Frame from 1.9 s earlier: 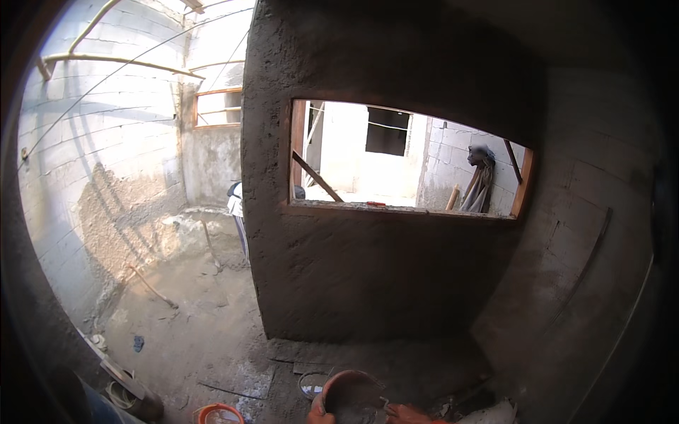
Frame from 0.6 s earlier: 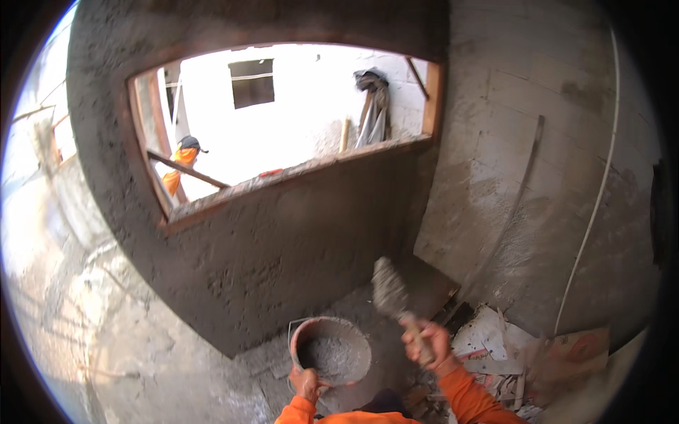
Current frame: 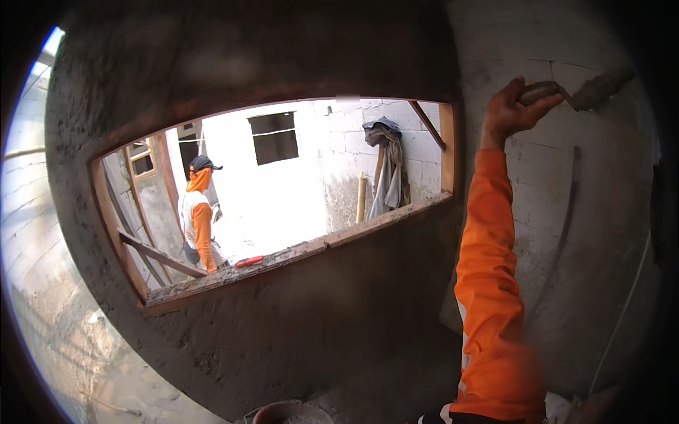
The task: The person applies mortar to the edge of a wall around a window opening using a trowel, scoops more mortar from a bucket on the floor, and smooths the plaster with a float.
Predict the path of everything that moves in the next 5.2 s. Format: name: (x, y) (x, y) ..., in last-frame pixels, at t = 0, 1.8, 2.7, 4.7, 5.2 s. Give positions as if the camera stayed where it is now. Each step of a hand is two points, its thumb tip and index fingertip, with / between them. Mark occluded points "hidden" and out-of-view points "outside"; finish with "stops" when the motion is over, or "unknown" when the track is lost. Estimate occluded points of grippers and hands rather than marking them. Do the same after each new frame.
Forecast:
mortar-coated orange bucket: (291, 414) (264, 421) (274, 423) (264, 420) outside
wooden-handled pointed trowel: (575, 99) (560, 76) outside (291, 417) outside
right hand: (517, 80)/(555, 91) (506, 65)/(528, 64) outside outside/(309, 419) outside

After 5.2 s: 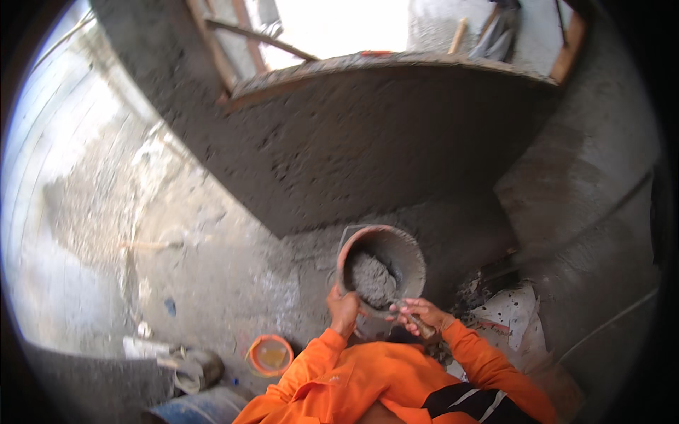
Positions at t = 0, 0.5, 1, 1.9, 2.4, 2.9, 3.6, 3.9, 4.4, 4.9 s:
mortar-coated orange bucket: (381, 270) (368, 245) (329, 209) (346, 240) (345, 227) (303, 209) (303, 252) (320, 264) (352, 248) (349, 239)
wooden-handled pointed trowel: (388, 297) (556, 184) hidden (353, 271) (446, 196) hidden (333, 245) (351, 271) (353, 276) (463, 214)
left hand: (355, 293)/(355, 277) (341, 266)/(341, 253) (306, 234)/(301, 225) (319, 261)/(319, 244) (323, 250)/(323, 243) (290, 244)/(286, 237) (285, 284)/(280, 270) (296, 289)/(296, 271) (317, 272)/(317, 259) (328, 257)/(324, 244)
right hand: (404, 309)/(394, 308) (555, 216)/(546, 192) unknown

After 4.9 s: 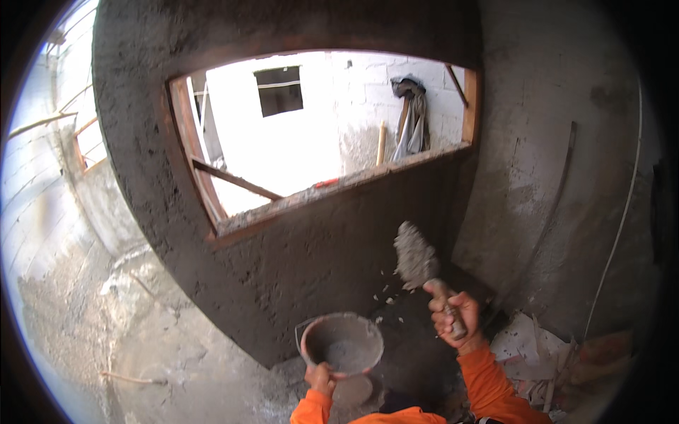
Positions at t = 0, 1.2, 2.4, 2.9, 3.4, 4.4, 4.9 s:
mortar-coated orange bucket: (342, 346) (285, 383) (322, 334) (274, 347) (255, 370) (303, 337) (264, 361)
wooden-handled pointed trowel: (426, 279) (307, 370) (366, 308) (513, 47) (213, 134) (328, 337) (499, 93)
left hand: (328, 365)/(321, 357) (267, 384)/(263, 385) (293, 343)/(291, 342) (252, 368)/(250, 366) (234, 385)/(231, 383) (276, 355)/(275, 350) (245, 384)/(243, 381)
right hand: (456, 297)/(431, 287) (318, 379)/(320, 374) (400, 320)/(375, 315) (459, 36)/(501, 47) (214, 185)/(210, 152) (366, 342)/(336, 343) (450, 84)/(477, 88)

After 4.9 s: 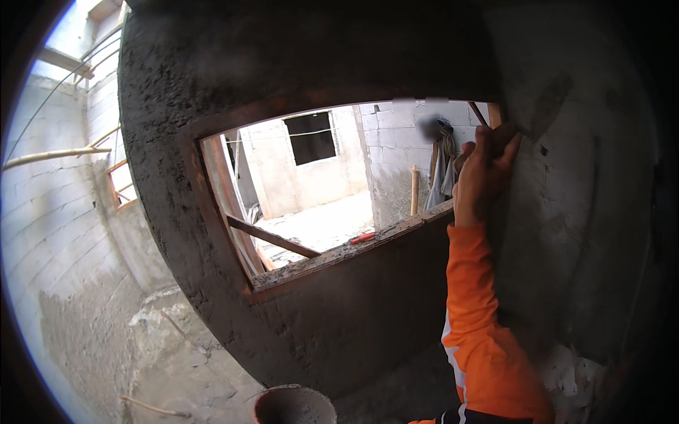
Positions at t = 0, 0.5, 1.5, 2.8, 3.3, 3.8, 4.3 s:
mortar-coated orange bucket: (295, 407) (283, 418) (362, 379) (297, 370) (331, 393) (340, 388) (355, 366)
wooden-handled pointed trowel: (528, 131) (354, 207) (374, 402) (418, 47) (344, 403) (379, 400) (364, 396)
left hand: outside outside (337, 395)/(330, 397) (291, 407)/(289, 406) (318, 412)/(314, 414) (334, 408)/(326, 413) (326, 387)/(320, 388)
right hand: (480, 130)/(506, 128) (378, 253)/(363, 227) (396, 401)/(376, 407) (419, 58)/(413, 45) (367, 420)/(359, 410) (384, 405)/(378, 405) (392, 397)/(365, 400)

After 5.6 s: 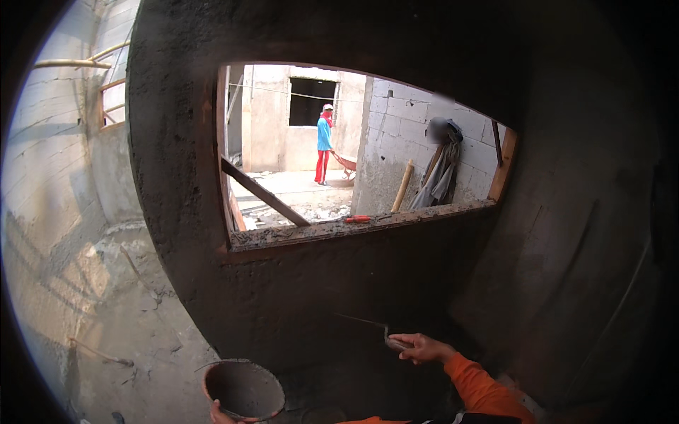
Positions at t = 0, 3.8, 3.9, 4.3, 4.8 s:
mortar-coated orange bucket: (244, 390) (264, 365) stops
wooden-handled pointed trowel: (382, 329) (442, 85) (446, 89) (457, 100) (462, 117)
right hand: (401, 356)/(391, 337) (447, 75)/(446, 77) (451, 77)/(449, 78) (461, 95)/(460, 98) (466, 112)/(465, 113)

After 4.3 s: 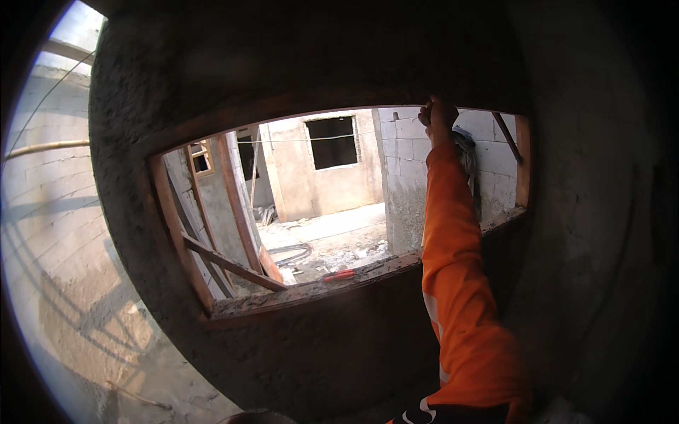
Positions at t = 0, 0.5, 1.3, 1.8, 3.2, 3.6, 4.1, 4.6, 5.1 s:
mortar-coated orange bucket: (260, 419) (258, 418) (264, 407) (241, 423) outside outside outside outside outside
wooden-handled pointed trowel: (428, 104) (441, 122) (290, 422) outside (316, 396) hidden (344, 381) outside outside
left hand: outside outside (240, 417)/(236, 423) outside outside outside outside outside outside
right hand: (430, 95)/(429, 100) (443, 114)/(443, 116) outside/(299, 422) outside outside/(329, 404) (547, 28)/(603, 42) (360, 414)/(355, 392) unknown

